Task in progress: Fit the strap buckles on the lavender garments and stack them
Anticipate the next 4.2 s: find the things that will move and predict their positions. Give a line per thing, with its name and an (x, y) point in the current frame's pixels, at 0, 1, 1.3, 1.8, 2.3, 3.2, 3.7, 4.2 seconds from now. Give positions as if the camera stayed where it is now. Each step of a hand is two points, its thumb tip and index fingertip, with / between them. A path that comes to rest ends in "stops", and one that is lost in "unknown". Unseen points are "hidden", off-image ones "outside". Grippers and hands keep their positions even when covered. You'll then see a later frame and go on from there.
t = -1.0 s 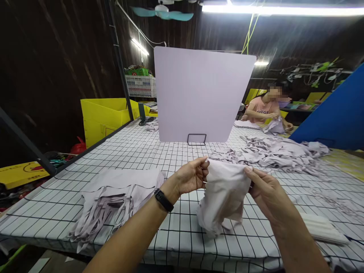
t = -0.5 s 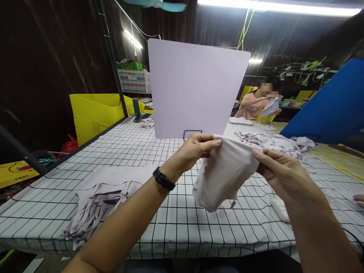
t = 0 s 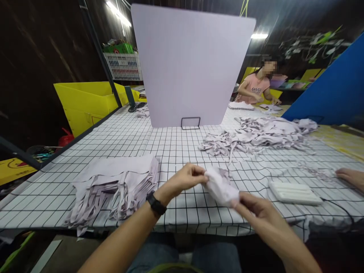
lavender fabric garment: (222, 188) (227, 203) (219, 194) (208, 187) (202, 199) (191, 205) (199, 200) (208, 207)
left hand: (212, 181)/(210, 185) (202, 194)/(191, 195) (187, 178)/(184, 185) (175, 155)/(168, 160) (181, 174)/(180, 172) (151, 206)/(156, 212) (154, 187)/(159, 192) (165, 215)/(169, 217)
right hand: (229, 200)/(233, 210) (264, 171)/(262, 178) (267, 175)/(267, 183) (254, 181)/(259, 194) (223, 176)/(225, 177) (222, 211)/(219, 210) (226, 184)/(231, 185) (233, 198)/(235, 192)

